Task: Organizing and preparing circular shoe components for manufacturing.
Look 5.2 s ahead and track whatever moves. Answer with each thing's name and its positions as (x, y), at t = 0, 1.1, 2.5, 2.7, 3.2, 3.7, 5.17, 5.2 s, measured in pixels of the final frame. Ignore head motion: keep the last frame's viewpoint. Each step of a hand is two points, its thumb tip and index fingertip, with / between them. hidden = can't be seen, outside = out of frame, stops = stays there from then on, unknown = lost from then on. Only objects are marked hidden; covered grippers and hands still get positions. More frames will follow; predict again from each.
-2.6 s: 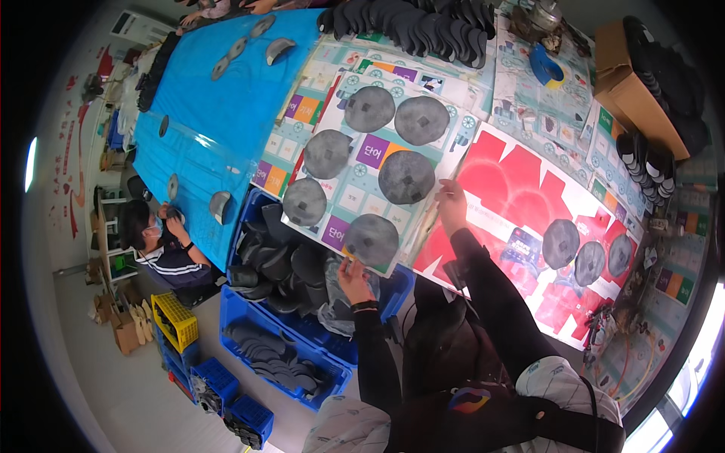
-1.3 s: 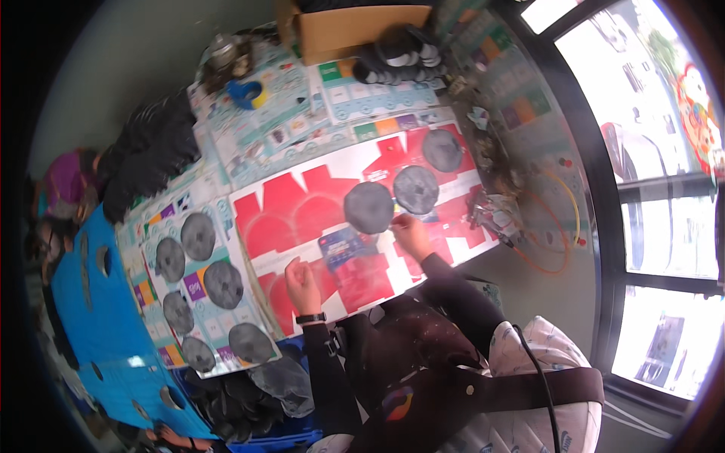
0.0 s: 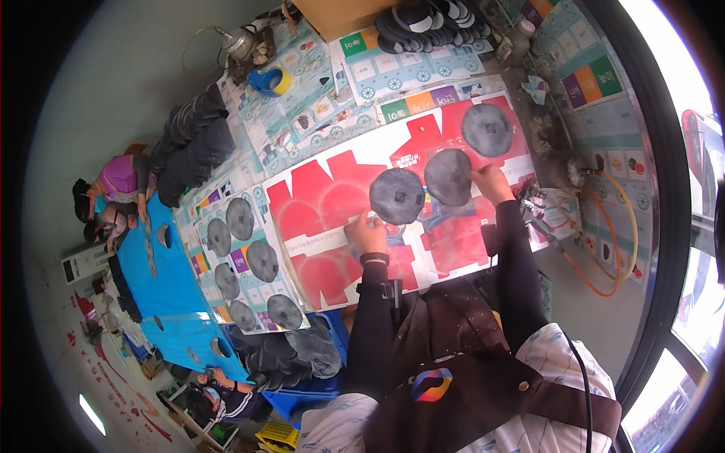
gray round fabric disc: (398, 196) (329, 217) (254, 292) stops
gray round fabric disc: (449, 177) (458, 165) (241, 259) stops
gray round fabric disc: (487, 129) (487, 129) (487, 129) (487, 129) (487, 129) (485, 130) (219, 292) (216, 290)
left hand: (376, 219)/(368, 211) (316, 241)/(312, 236) (263, 318)/(264, 318) (270, 315)/(266, 313) (298, 315)/(295, 310) (312, 313)/(309, 308) (288, 326)/(290, 323) (288, 327)/(289, 323)
right hand: (471, 174)/(478, 177) (486, 154)/(482, 157) (250, 252)/(246, 245) (293, 223)/(292, 217) (523, 130)/(525, 131) (508, 116)/(508, 116) (231, 267)/(234, 262) (226, 265)/(229, 259)

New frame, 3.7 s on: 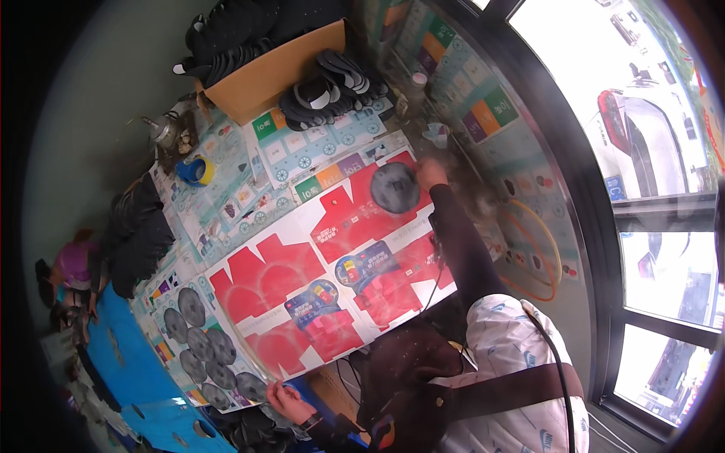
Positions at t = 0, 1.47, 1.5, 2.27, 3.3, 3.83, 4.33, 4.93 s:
printed card sheet with purple label: (208, 357) (212, 359) (211, 360) (202, 369) (186, 379) (154, 388) (153, 381) (153, 381)
gray round fabric disc: (221, 375) (221, 375) (221, 375) (219, 376) (201, 391) (161, 391) (158, 382) (158, 382)
gray round fabric disc: (199, 343) (199, 343) (199, 343) (197, 352) (170, 365) (146, 388) stops
gray round fabric disc: (394, 187) (192, 373) (189, 372) (175, 345) (152, 364) (150, 406) (155, 402) (155, 402)
left hand: (276, 386)/(272, 382) (260, 400)/(261, 397) (260, 400)/(260, 397) (245, 405)/(245, 400) (241, 418)/(234, 413) (182, 388)/(180, 389) (201, 391)/(198, 381) outside
right hand: (415, 166)/(416, 165) (194, 355)/(196, 350) (189, 354)/(190, 348) (178, 334)/(177, 331) (151, 359)/(148, 355) (192, 332)/(192, 327) (240, 372)/(238, 366) outside

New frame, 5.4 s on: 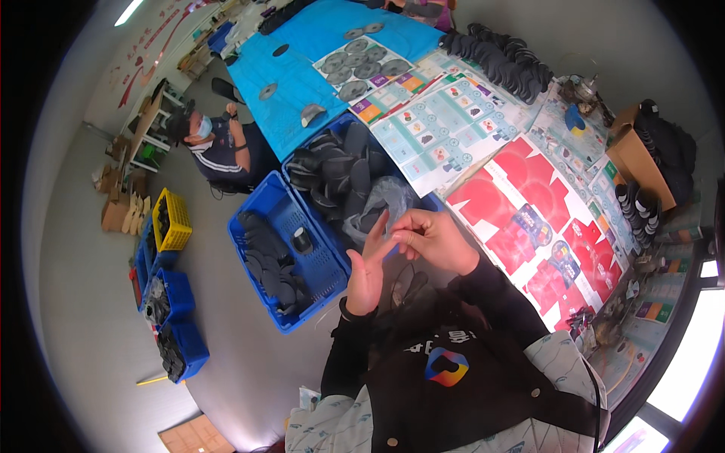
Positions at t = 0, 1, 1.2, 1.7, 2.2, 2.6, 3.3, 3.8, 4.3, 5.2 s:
curved black shoe piece: (302, 240) (302, 240) (302, 240) (302, 240) (302, 240) (302, 240) (302, 240) (302, 240) (302, 240) (290, 315)
clear plastic bag of dark pieces: (383, 207) (383, 207) (383, 207) (383, 207) (383, 207) (383, 207) (383, 207) (383, 207) (383, 207) (358, 219)
left hand: (344, 251)/(401, 231) (287, 270)/(347, 239) (309, 279)/(348, 245) (322, 297)/(355, 262) (342, 308)/(361, 285) (359, 339)/(376, 317) (371, 317)/(374, 296) (332, 323)/(331, 305) (312, 276)/(305, 277) (281, 307)/(282, 311)
right hand: (396, 237)/(396, 234) (339, 248)/(335, 243) (316, 261)/(310, 240) (334, 280)/(323, 264) (363, 278)/(337, 269) (394, 238)/(385, 225) (331, 298)/(326, 289) (378, 269)/(378, 252) (368, 265)/(372, 259) (371, 250)/(375, 244)

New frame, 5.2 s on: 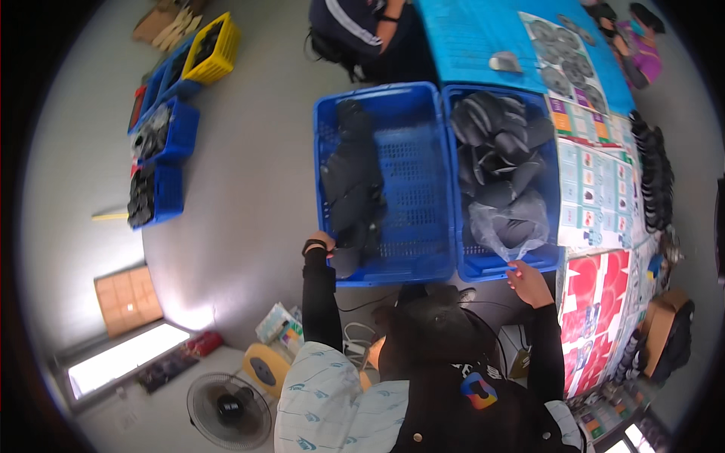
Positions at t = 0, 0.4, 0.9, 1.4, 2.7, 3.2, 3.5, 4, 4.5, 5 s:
left hand: (335, 242)/(333, 246) (349, 232)/(337, 223) (400, 272)/(397, 260) (423, 271)/(421, 258) (423, 207)/(395, 171) (406, 213)/(398, 206) (443, 220)/(434, 214) (353, 293)/(351, 287) (350, 295)/(348, 286) (332, 306)/(333, 298)
right hand: (509, 275)/(511, 267) (507, 245)/(512, 233) (419, 295)/(418, 289) (486, 235)/(493, 226) (491, 177)/(486, 176) (500, 194)/(491, 189) (497, 191)/(500, 176) (516, 201)/(519, 178) (580, 280)/(562, 287) (495, 225)/(489, 229)

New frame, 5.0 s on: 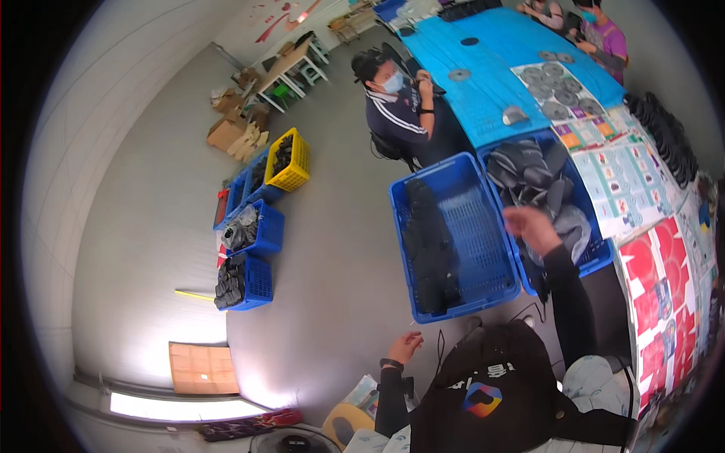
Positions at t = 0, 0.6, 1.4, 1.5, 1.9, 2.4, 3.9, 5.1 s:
left hand: (419, 338)/(420, 334) (437, 300)/(417, 287) (445, 280)/(416, 273) (444, 268)/(421, 258) (444, 295)/(416, 286) (444, 296)/(420, 288) (426, 232)/(399, 235) (432, 234)/(403, 226)
right hand: (524, 216)/(522, 221) (551, 308)/(551, 313) (475, 259)/(485, 219) (464, 253)/(473, 214) (475, 268)/(478, 255) (511, 276)/(513, 268) (535, 277)/(535, 272) (542, 280)/(544, 279)

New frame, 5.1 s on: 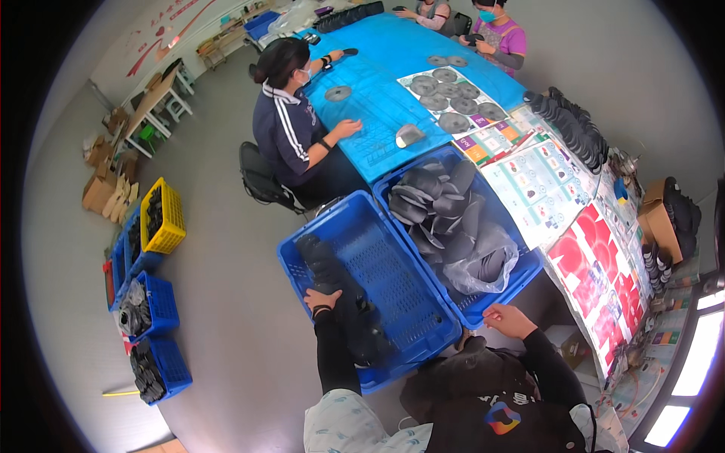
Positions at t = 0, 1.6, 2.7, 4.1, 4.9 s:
clear plastic bag of dark pieces: (481, 260) (488, 259) (477, 260) (484, 260) (469, 276)
left hand: (341, 292)/(305, 290) (339, 289)/(312, 291) (353, 299)/(334, 301) (499, 307)/(499, 325) (487, 307)/(484, 305)
right hand: (487, 320)/(487, 317) (483, 297)/(490, 273) (504, 293)/(501, 276) (522, 262)/(520, 265) (495, 271)/(495, 270)

